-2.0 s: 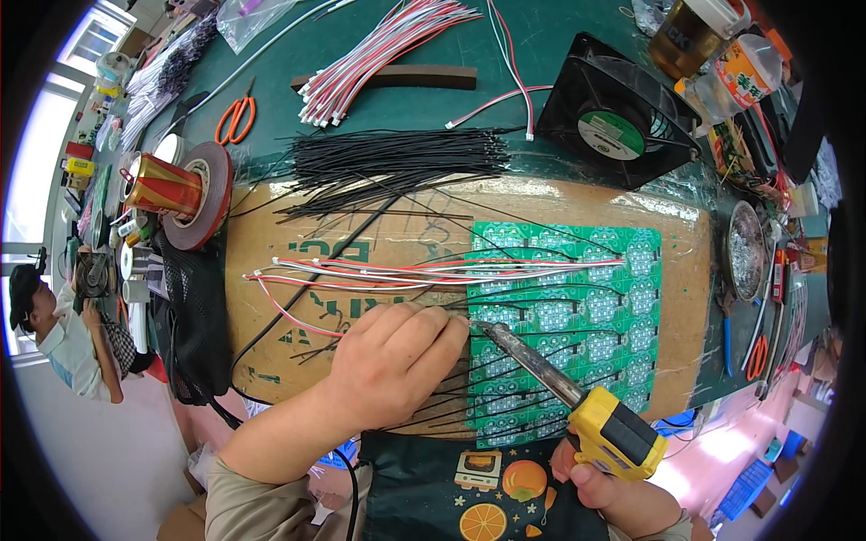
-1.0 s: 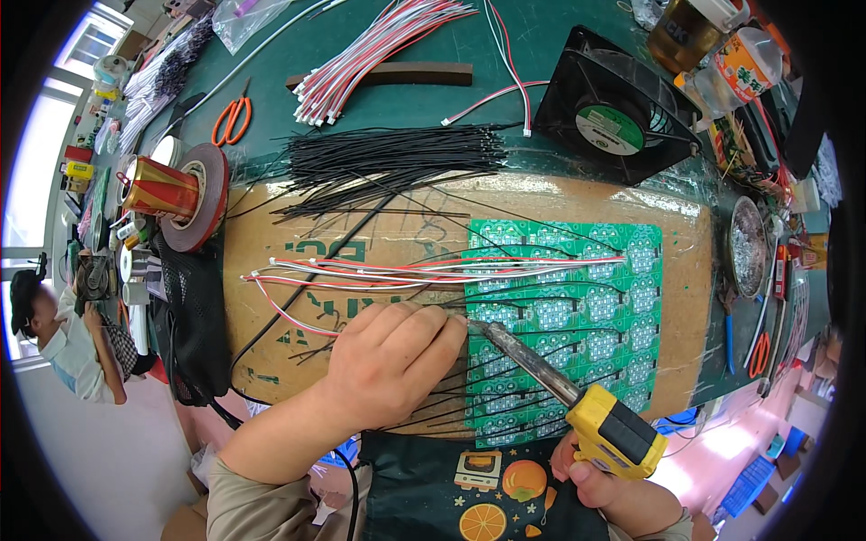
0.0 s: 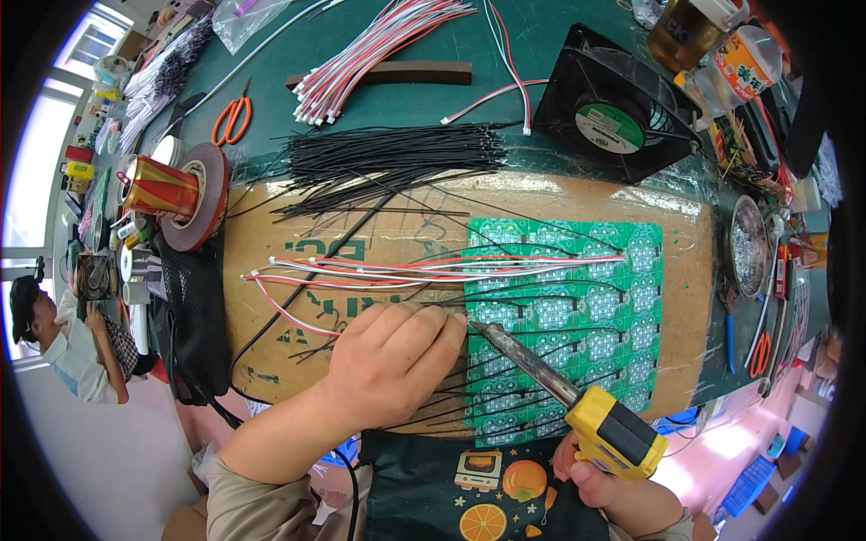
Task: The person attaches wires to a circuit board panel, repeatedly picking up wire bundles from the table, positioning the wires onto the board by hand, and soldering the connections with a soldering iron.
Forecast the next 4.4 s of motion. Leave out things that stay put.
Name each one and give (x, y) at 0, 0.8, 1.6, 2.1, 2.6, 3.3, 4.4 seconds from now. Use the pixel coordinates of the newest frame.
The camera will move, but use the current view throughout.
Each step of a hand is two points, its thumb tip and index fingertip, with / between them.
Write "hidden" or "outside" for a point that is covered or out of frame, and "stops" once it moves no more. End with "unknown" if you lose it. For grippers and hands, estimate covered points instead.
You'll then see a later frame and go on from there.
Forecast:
yellow soldering gun: (595, 415) (708, 387) (757, 346) (758, 345) (750, 406) (653, 399) (626, 423)
red and white connector wire: (332, 334) (322, 332) (348, 340) stops
red and white connector wire: hidden hidden hidden hidden (491, 241) (511, 321) (360, 313)
left hand: (437, 339)/(459, 320) (436, 343)/(453, 319) (306, 112)/(299, 103) (308, 115)/(310, 101) (526, 385)/(531, 377) (501, 318)/(521, 310) (486, 337)/(522, 312)
right hand: (558, 471)/(562, 452) (670, 445)/(675, 383) (729, 374)/(736, 342) (729, 371)/(736, 339) (668, 452)/(710, 387) (587, 446)/(590, 438) (588, 476)/(590, 448)

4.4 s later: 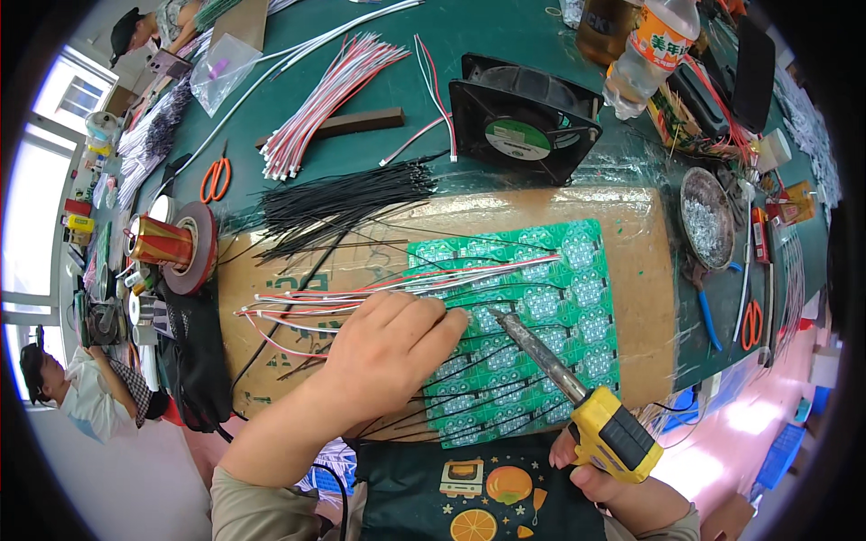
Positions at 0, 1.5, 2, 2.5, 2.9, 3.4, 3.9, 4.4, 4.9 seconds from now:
yellow soldering gun: (599, 415) (586, 403) stops
red and white connector wire: (322, 330) (332, 334) (333, 334) (333, 335) (335, 337) (336, 340) stops
right hand: (566, 472)/(566, 444) (560, 464)/(561, 435) (558, 463)/(559, 426) (568, 453)/(565, 452) (566, 462)/(564, 426) (563, 460)/(560, 431) (563, 462)/(561, 430) (563, 456)/(559, 443) (568, 456)/(559, 447)

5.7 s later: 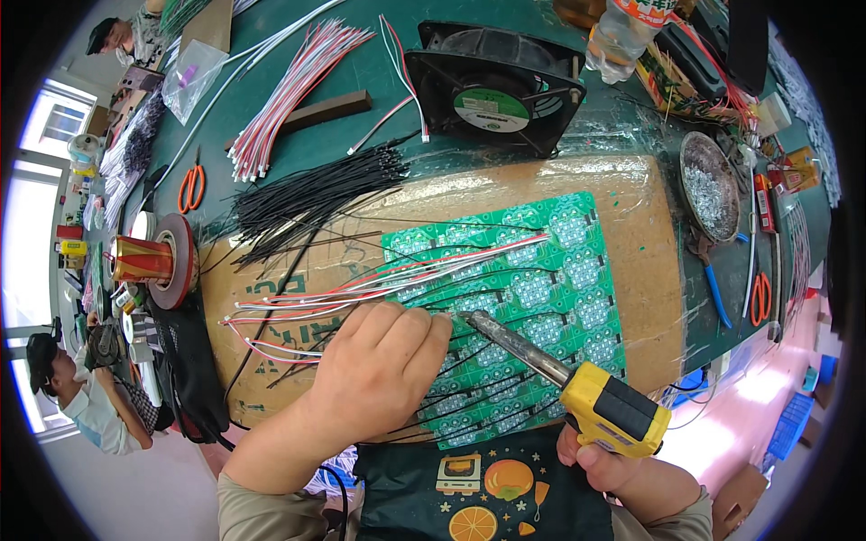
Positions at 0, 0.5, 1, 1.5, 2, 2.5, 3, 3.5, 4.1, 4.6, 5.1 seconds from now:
yellow soldering gun: (589, 392) (586, 390) (577, 388) (587, 387) (728, 339) (791, 290) (785, 325) (672, 363) (639, 358) (613, 372) (635, 375)
red and white connector wire: (314, 354) (313, 353) (314, 353) (312, 352) (334, 350) stops
red and white connector wire: hidden hidden hidden hidden hidden hidden (279, 102) (425, 305) (449, 320) (424, 371) (340, 315)
left hand: (428, 355)/(440, 319) (426, 357)/(441, 319) (422, 345)/(446, 322) (421, 346)/(445, 321) (378, 278)/(378, 261) (257, 167)/(246, 159) (261, 163)/(258, 170) (490, 396)/(514, 380) (333, 249)/(382, 234) (255, 275)/(291, 232) (475, 331)/(508, 310)
right hand: (564, 459)/(560, 410) (565, 459)/(562, 407) (561, 454)/(558, 402) (565, 456)/(564, 407) (702, 402)/(693, 343) (769, 327)/(771, 293) (756, 379)/(753, 315) (578, 447)/(611, 371) (573, 428)/(596, 371) (561, 442)/(583, 382) (602, 446)/(603, 413)

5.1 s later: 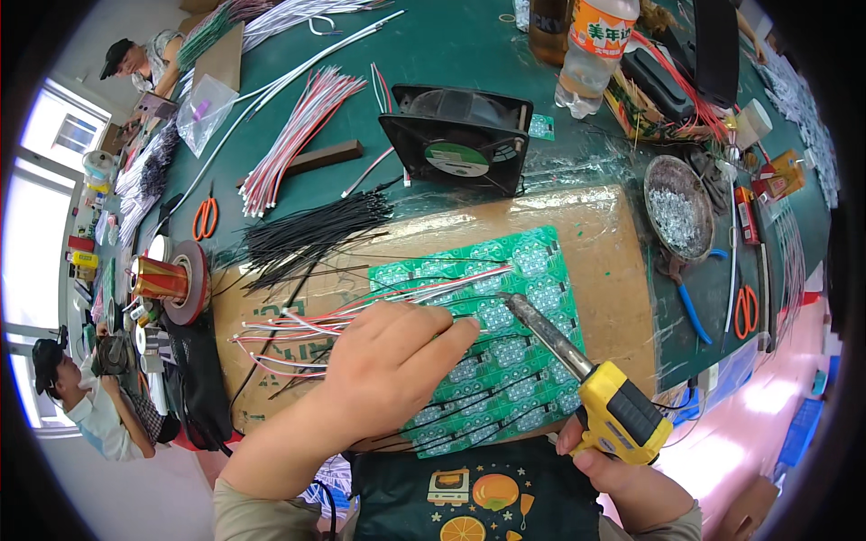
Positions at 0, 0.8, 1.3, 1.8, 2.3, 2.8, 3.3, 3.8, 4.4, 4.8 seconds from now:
yellow soldering gun: (605, 391) (597, 400) (597, 397) (601, 394) (598, 394) (605, 394) (563, 401) (590, 401) stops
red and white connector wire: (332, 330) (341, 360) (343, 360) (342, 360) (343, 360) (346, 356) (330, 363) (342, 361) stops
right hand: (572, 457)/(574, 427) (578, 455)/(578, 441) (578, 451)/(575, 426) (584, 448)/(580, 433) (584, 449)/(580, 441) (585, 455)/(580, 427) (561, 464)/(564, 425) (571, 459)/(582, 444) stops

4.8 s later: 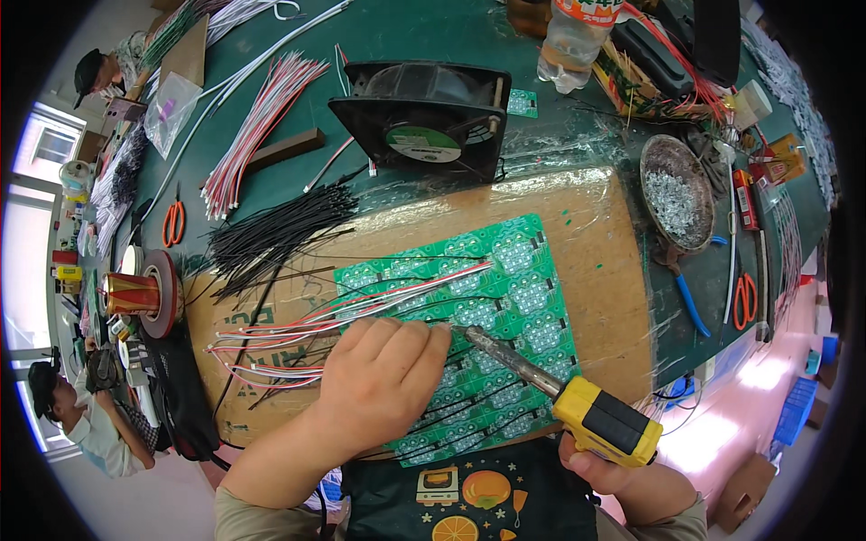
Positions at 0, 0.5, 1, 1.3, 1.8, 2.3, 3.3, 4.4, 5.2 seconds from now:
yellow soldering gun: (580, 406) (595, 400) (688, 344) (764, 366) (752, 350) (606, 384) (631, 379) (617, 394) (615, 387)
red and white connector wire: (317, 369) (317, 368) (342, 366) stops
red and white connector wire: hidden hidden hidden hidden (260, 126) (429, 362) (394, 404) (357, 353) hidden
left hand: (421, 351)/(444, 332) (423, 353)/(444, 330) (355, 287)/(359, 270) (242, 199)/(235, 195) (227, 199)/(232, 195) (511, 444)/(529, 427) (153, 293)/(194, 230) (476, 340)/(493, 312) unknown
right hand: (561, 461)/(569, 445) (571, 460)/(572, 438) (660, 409)/(648, 352) (733, 368)/(737, 320) (708, 408)/(714, 337) (526, 461)/(542, 433) (570, 446)/(595, 383) (599, 451)/(599, 431) (596, 444)/(591, 409)

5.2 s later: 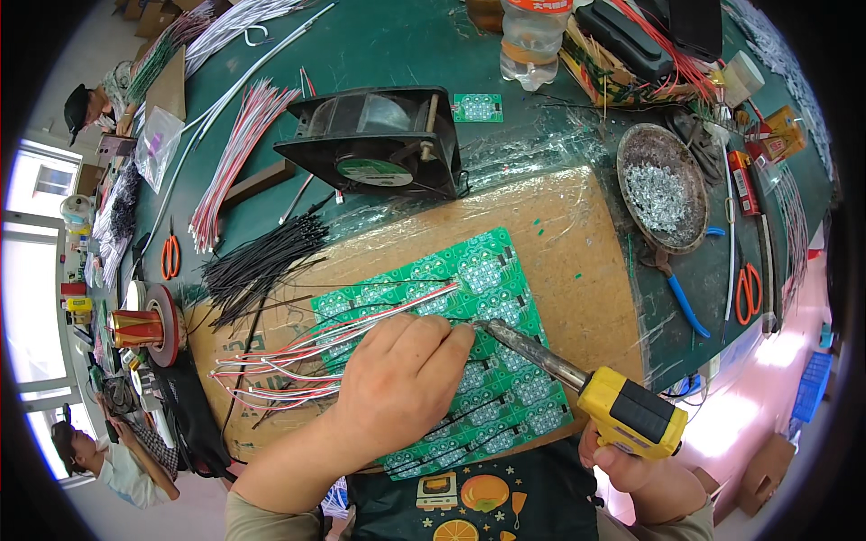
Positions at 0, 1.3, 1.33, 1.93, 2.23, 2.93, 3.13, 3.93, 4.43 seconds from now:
right hand: (586, 455)/(582, 419) (590, 455)/(585, 428) (589, 454)/(584, 425) (590, 455)/(584, 421) (597, 457)/(588, 421) (593, 456)/(587, 427) (592, 456)/(587, 439) (588, 457)/(585, 421) (587, 457)/(584, 414)

